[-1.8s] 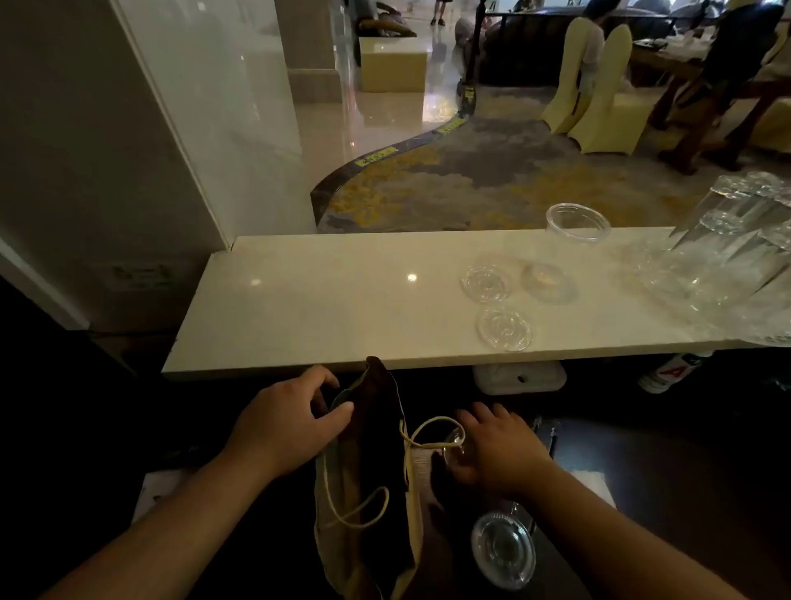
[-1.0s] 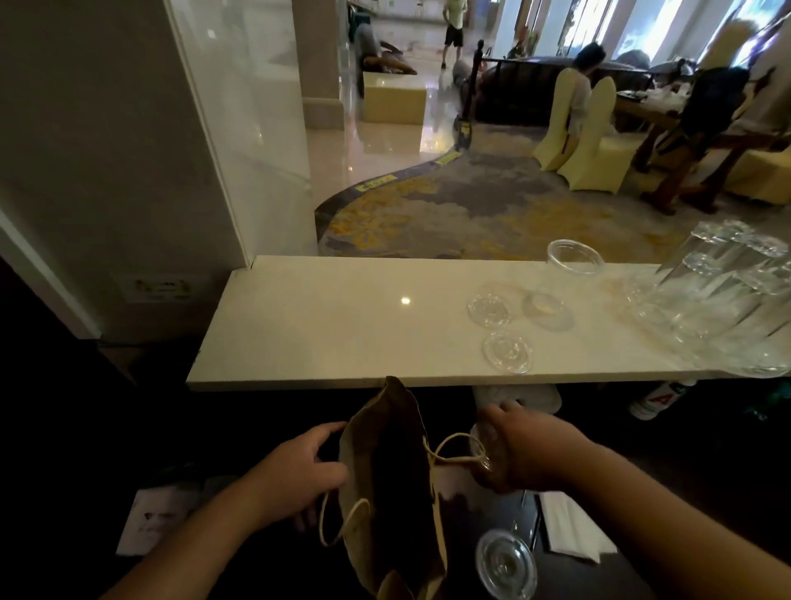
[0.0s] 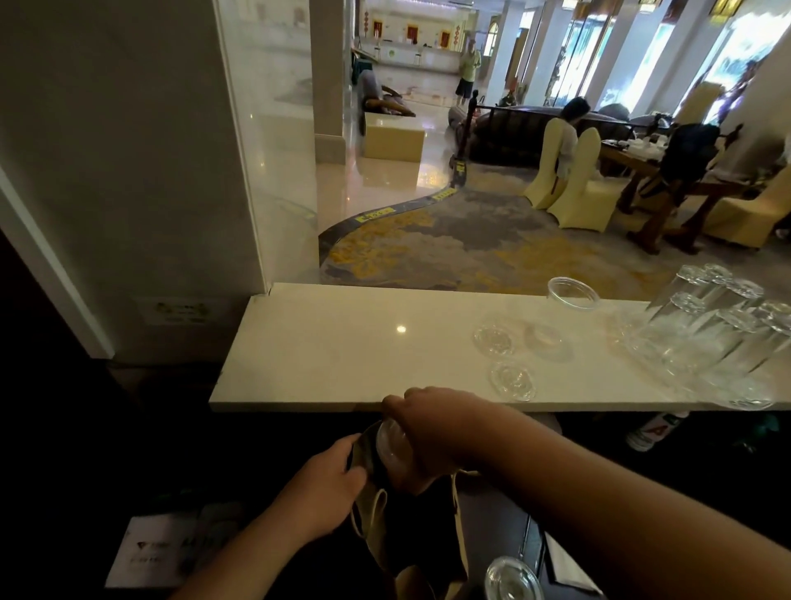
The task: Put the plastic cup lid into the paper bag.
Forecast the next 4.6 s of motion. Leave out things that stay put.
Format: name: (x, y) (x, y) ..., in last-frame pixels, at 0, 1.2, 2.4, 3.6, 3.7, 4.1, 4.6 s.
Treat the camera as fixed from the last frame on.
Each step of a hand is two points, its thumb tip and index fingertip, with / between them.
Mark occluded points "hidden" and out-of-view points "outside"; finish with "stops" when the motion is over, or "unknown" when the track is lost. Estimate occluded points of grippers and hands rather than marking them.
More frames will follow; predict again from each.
brown paper bag: (410, 520) (406, 497) (422, 513) stops
clear lidded plastic cup: (395, 448) hidden (398, 492) stops
clear lidded plastic cup: (512, 581) (512, 581) (512, 581) (504, 592) (506, 576) (532, 465) (449, 413)
left hand: (362, 467)/(373, 436) (384, 485)/(385, 455) (383, 479)/(381, 438) (387, 493)/(381, 443) (387, 493)/(381, 444) (385, 492)/(377, 443) (382, 488)/(379, 443)
right hand: (405, 486)/(391, 415) (392, 504)/(395, 471) (427, 415)/(434, 418) outside/(507, 547) outside/(509, 536) (523, 509)/(525, 425) (447, 455)/(435, 365)

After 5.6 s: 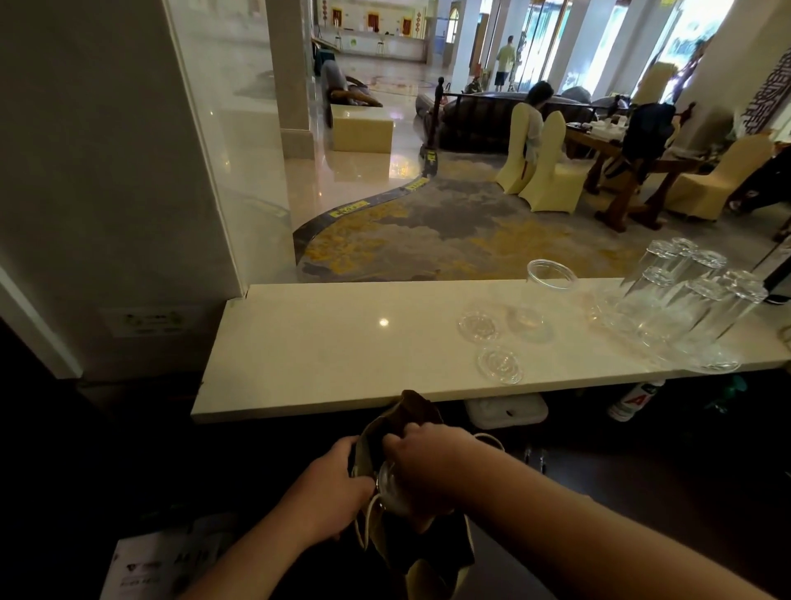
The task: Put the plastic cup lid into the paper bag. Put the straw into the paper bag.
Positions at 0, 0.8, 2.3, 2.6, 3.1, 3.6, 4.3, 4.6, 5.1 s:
brown paper bag: (414, 513) (410, 482) (411, 488) (418, 511) (415, 502) (417, 500) (413, 499) (415, 497) (419, 520)
clear lidded plastic cup: (394, 487) hidden hidden (407, 537) stops
wrapped black straw: (526, 456) (526, 456) (526, 456) (526, 456) (526, 456) (547, 466) (560, 422) (556, 347) (411, 410)
right hand: (418, 527)/(388, 441) (401, 533)/(392, 483) (395, 519)/(396, 488) (404, 417)/(415, 423) (525, 451)/(534, 461) (521, 513)/(527, 514) (522, 459)/(533, 458) (498, 367)/(506, 371) (386, 418)/(391, 420)

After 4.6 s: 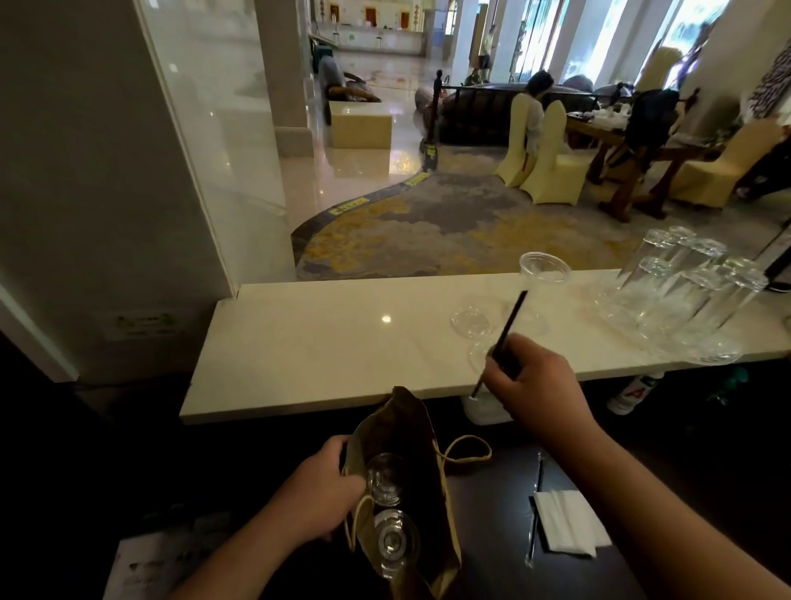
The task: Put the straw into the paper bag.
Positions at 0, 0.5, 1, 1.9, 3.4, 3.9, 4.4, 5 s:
brown paper bag: (403, 495) (407, 518) (399, 499) (401, 482) (404, 495) stops
wrapped black straw: (499, 343) (374, 409) (371, 463) hidden (390, 513) stops
wrapped black straw: (535, 508) (535, 508) (535, 508) (535, 508) (540, 496) (481, 500) (465, 488) (482, 422)
right hand: (484, 363)/(492, 367) (371, 416)/(377, 418) (368, 480)/(371, 476) (385, 496)/(388, 481) (517, 499)/(521, 482) (468, 505)/(471, 488) (457, 511)/(463, 505) (474, 442)/(484, 437)

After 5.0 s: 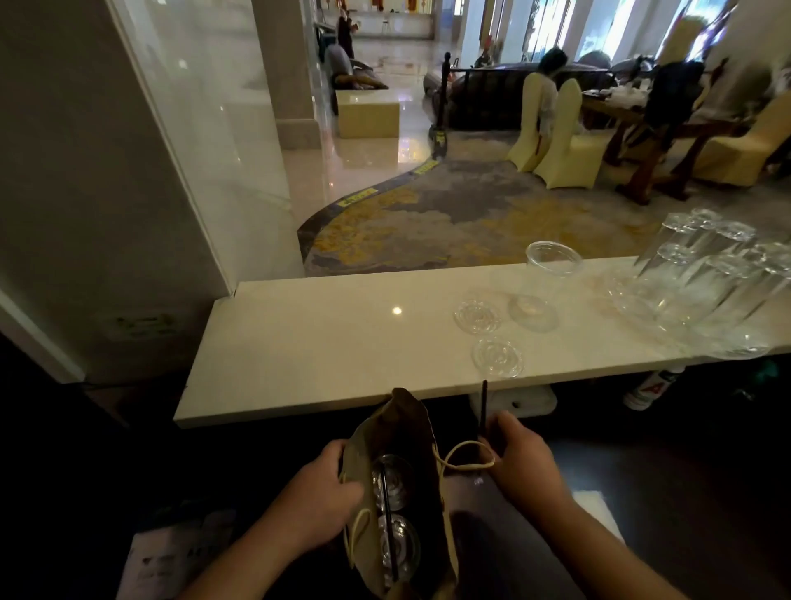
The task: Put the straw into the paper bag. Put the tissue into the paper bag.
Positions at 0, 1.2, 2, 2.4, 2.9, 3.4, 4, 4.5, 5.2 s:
brown paper bag: (399, 497) (400, 518) (402, 505) (400, 506) (399, 506) (400, 507) (398, 508) (404, 507) (403, 521)
wrapped black straw: (482, 427) (383, 441) (398, 517) (398, 517) (398, 517) (398, 517) (398, 517) (398, 517) hidden
white folded tissue: (597, 512) (597, 512) (597, 512) (602, 515) (492, 493) (464, 499) (473, 464) (453, 325) (369, 462)
right hand: (477, 444)/(487, 439) (389, 457)/(391, 447) (406, 417)/(418, 424) (531, 487)/(543, 477) (455, 530)/(458, 502) (465, 513)/(478, 477) (466, 470)/(483, 481) (450, 339)/(462, 327) (372, 466)/(383, 457)

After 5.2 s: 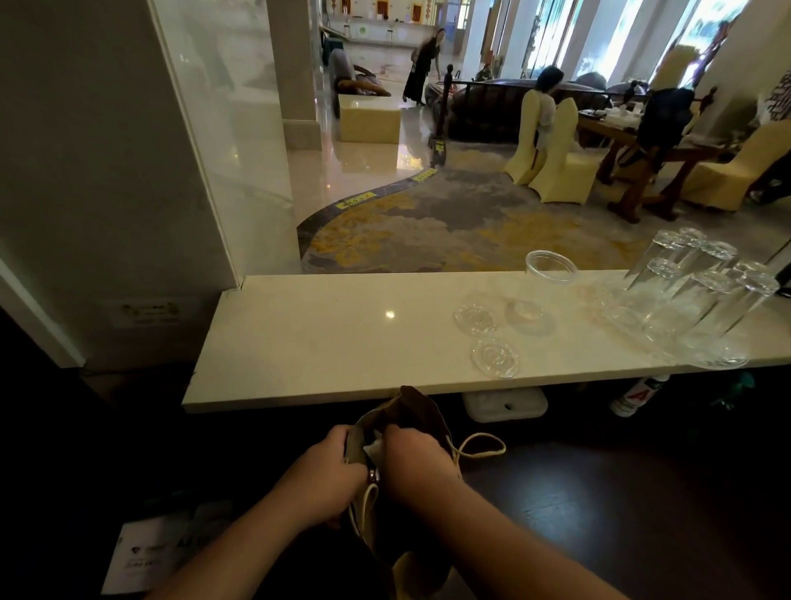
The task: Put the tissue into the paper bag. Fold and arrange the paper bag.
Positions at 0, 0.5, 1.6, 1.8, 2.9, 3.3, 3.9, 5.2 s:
brown paper bag: (403, 507) (400, 488) (405, 494) (402, 495) (390, 504) (387, 491) (392, 474) (392, 478)
white folded tissue: (374, 449) (372, 473) (397, 507) (397, 507) hidden hidden hidden hidden
left hand: (364, 466)/(364, 431) (369, 467)/(364, 429) (376, 468)/(377, 446) (391, 467)/(391, 446) (386, 464)/(401, 460) (379, 430)/(388, 430) (349, 424)/(341, 423) (341, 457)/(345, 452)
right hand: (374, 455)/(384, 447) (378, 483)/(381, 475) (416, 430)/(422, 440) (403, 427)/(407, 437) (430, 438)/(411, 405) (437, 438)/(435, 438) (451, 427)/(448, 422) (457, 446)/(444, 432)

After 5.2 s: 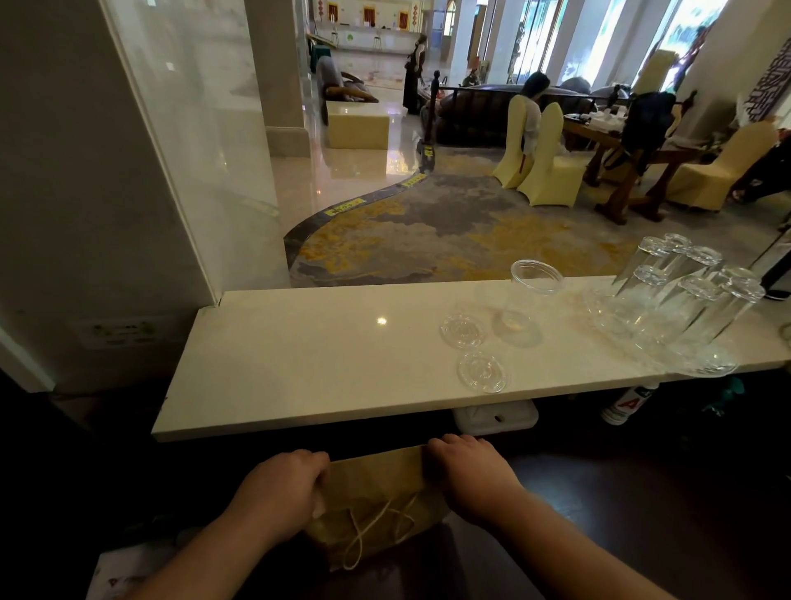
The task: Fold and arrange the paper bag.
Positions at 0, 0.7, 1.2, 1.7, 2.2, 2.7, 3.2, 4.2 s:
brown paper bag: (376, 505) (383, 505) (384, 486) (386, 452) (385, 431) (388, 381) (391, 337) (406, 443)
left hand: (321, 485)/(327, 478) (317, 474)/(308, 479) (316, 445)/(307, 449) (310, 404)/(299, 411) (301, 370)/(286, 377) (285, 318)/(283, 324) (282, 263)/(259, 275) (319, 378)/(303, 387)
right hand: (443, 468)/(430, 453) (464, 459)/(466, 462) (483, 442)/(473, 441) (493, 408)/(480, 402) (507, 371)/(488, 368) (527, 330)/(518, 340) (546, 278)/(534, 293) (527, 390)/(517, 392)

